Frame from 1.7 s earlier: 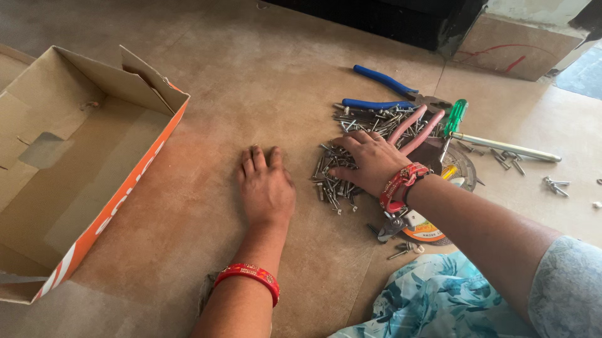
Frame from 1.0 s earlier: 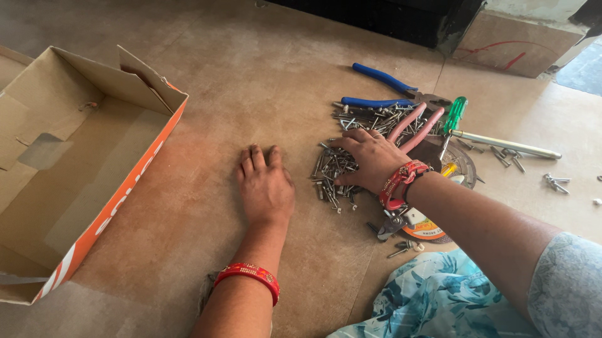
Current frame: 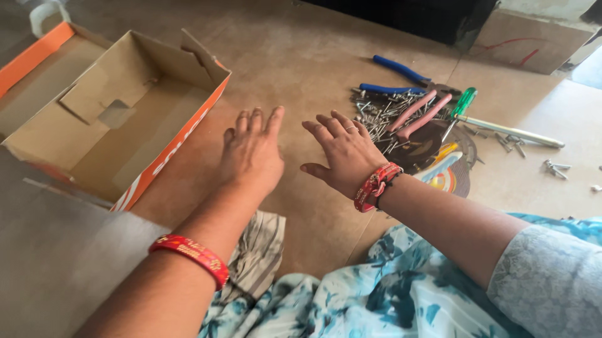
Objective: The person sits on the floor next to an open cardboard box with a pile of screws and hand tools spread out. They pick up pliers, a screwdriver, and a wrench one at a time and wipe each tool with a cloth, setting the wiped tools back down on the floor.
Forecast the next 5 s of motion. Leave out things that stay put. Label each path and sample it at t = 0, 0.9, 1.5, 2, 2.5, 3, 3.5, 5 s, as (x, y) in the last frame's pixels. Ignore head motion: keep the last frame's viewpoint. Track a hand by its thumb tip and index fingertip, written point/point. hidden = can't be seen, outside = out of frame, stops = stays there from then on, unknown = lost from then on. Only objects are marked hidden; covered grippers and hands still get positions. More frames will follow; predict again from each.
beige striped cloth rag: (256, 252) (259, 237) (284, 153) (325, 137) (349, 110) (294, 90) (297, 94) (396, 37)
left hand: (273, 147)/(276, 106) (245, 187)/(245, 182) (256, 116)/(255, 110) (319, 112)/(303, 71) (359, 164)/(333, 65) (300, 109)/(288, 91) (392, 129)/(377, 60) (416, 54)/(398, 38)
right hand: (303, 170)/(307, 121) (292, 198)/(286, 150) (307, 127)/(296, 121) (337, 109)/(332, 95) (347, 98)/(341, 88) (326, 98)/(322, 87) (323, 119)/(318, 109) (410, 55)/(398, 69)

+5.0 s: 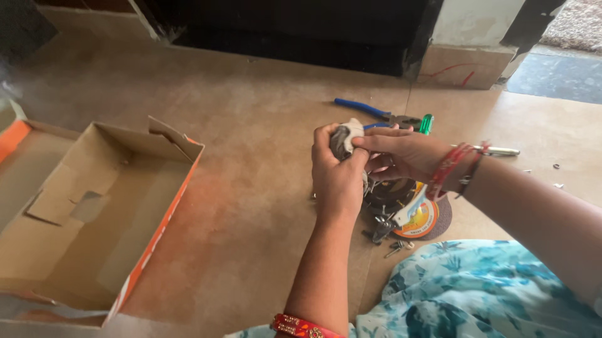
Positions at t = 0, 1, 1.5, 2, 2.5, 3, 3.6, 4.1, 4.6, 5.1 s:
beige striped cloth rag: (346, 140) (299, 169) (296, 175) (289, 179) (283, 169) (285, 147) (315, 140) (252, 144) (289, 131) (275, 114)
pink-handled pliers: hidden (369, 168) (361, 163) (353, 154) (329, 138) (343, 152) (331, 179) (321, 168) (324, 170) (333, 160)
left hand: (364, 138)/(346, 125) (309, 169)/(299, 163) (307, 174)/(294, 169) (298, 176)/(285, 169) (278, 152)/(275, 148) (308, 142)/(285, 131) (313, 161)/(319, 137) (259, 134)/(243, 134) (302, 158)/(298, 135) (286, 149)/(292, 120)
right hand: (359, 136)/(350, 142) (381, 178)/(368, 169) (376, 162)/(366, 150) (373, 142)/(369, 137) (355, 141)/(344, 132) (354, 173)/(353, 170) (340, 190)/(347, 194) (320, 190)/(317, 185) (329, 194)/(346, 187) (339, 178)/(358, 183)

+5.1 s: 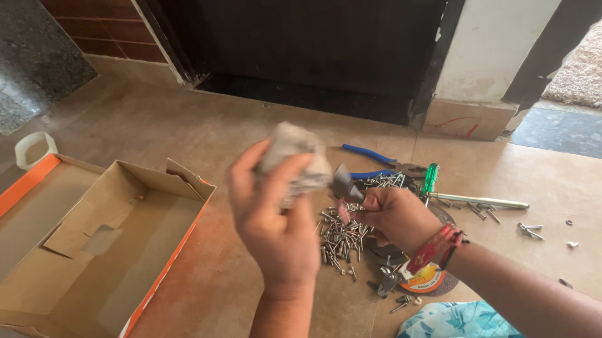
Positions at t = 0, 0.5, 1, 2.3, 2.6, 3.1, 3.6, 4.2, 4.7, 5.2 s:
beige striped cloth rag: (295, 161) (269, 173) (304, 174) (318, 186) (331, 187) (330, 190) (337, 185) (339, 186) (300, 177) (353, 192)
pink-handled pliers: (349, 197) (339, 229) (355, 199) (354, 214) (369, 205) (364, 199) (378, 231) (370, 213) (347, 211) (375, 202)
left hand: (304, 193)/(311, 168) (269, 185)/(266, 165) (320, 196)/(302, 165) (325, 190)/(332, 174) (331, 193)/(332, 162) (332, 194)/(324, 168) (354, 183)/(327, 163) (346, 205)/(361, 168) (303, 179)/(285, 157) (363, 211)/(358, 190)
right hand: (354, 216)/(374, 221) (345, 244)/(336, 220) (361, 215)/(351, 218) (352, 230)/(344, 232) (364, 194)/(351, 188) (363, 181)/(352, 161) (375, 169)/(341, 211) (363, 166)/(350, 202) (337, 212)/(338, 212) (368, 198)/(352, 179)

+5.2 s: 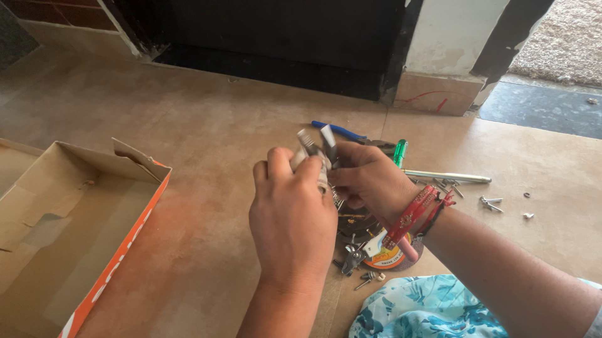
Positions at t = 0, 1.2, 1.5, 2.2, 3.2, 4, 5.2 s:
beige striped cloth rag: (310, 169) (300, 180) (305, 184) (256, 185) (320, 169) (327, 176) (319, 192)
pink-handled pliers: (337, 178) (338, 169) (336, 175) (399, 110) (347, 174) (368, 163) (356, 182)
left hand: (321, 189)/(316, 166) (302, 191)/(303, 170) (337, 196)/(340, 190) (257, 186)/(241, 181) (321, 172)/(303, 162) (331, 168)/(319, 162) (321, 195)/(317, 163)
right hand: (329, 174)/(314, 155) (330, 146)/(328, 156) (334, 148)/(319, 146) (415, 67)/(407, 85) (339, 130)/(336, 136) (369, 111)/(366, 131) (335, 141)/(329, 159)

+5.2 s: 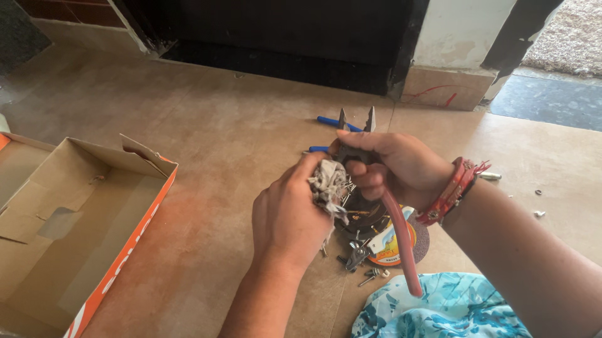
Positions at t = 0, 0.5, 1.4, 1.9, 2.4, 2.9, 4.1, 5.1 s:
beige striped cloth rag: (328, 186) (317, 187) (311, 176) (285, 177) (221, 160) (319, 169) (303, 180) (281, 161)
pink-handled pliers: (367, 177) (381, 146) (385, 142) (383, 137) (392, 128) (386, 130) (381, 153) (355, 157)
left hand: (330, 189)/(327, 157) (348, 185)/(347, 174) (317, 174)/(314, 143) (279, 155)/(303, 161) (231, 129)/(228, 123) (304, 181)/(298, 139) (318, 182)/(323, 179) (309, 190)/(298, 145)
right hand: (346, 134)/(340, 153) (388, 88)/(377, 116) (398, 92)/(386, 116) (402, 79)/(382, 109) (419, 73)/(404, 94) (397, 66)/(381, 95) (420, 57)/(397, 98) (371, 102)/(354, 119)

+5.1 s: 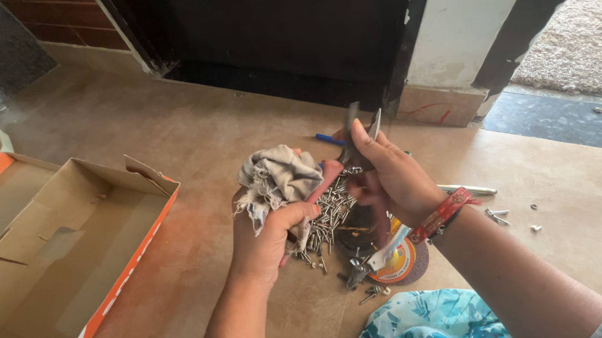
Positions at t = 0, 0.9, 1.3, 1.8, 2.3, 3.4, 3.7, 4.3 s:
beige striped cloth rag: (279, 183) (353, 184) (309, 184) (344, 189) (323, 192) (312, 194) (339, 197) (329, 199)
pink-handled pliers: (350, 178) (368, 201) (348, 193) (360, 196) (362, 189) (358, 193) (357, 192) (374, 178)
left hand: (307, 211)/(296, 167) (343, 205)/(340, 176) (318, 174)/(326, 156) (327, 182)/(322, 146) (353, 196)/(353, 185) (337, 174)/(342, 182) (339, 179)/(318, 154) (345, 186)/(352, 184)
right hand: (364, 126)/(348, 141) (362, 137)/(341, 154) (345, 143)/(329, 155) (363, 135)/(335, 153) (370, 125)/(362, 160) (341, 152)/(343, 170) (344, 139)/(338, 165) (363, 115)/(378, 148)

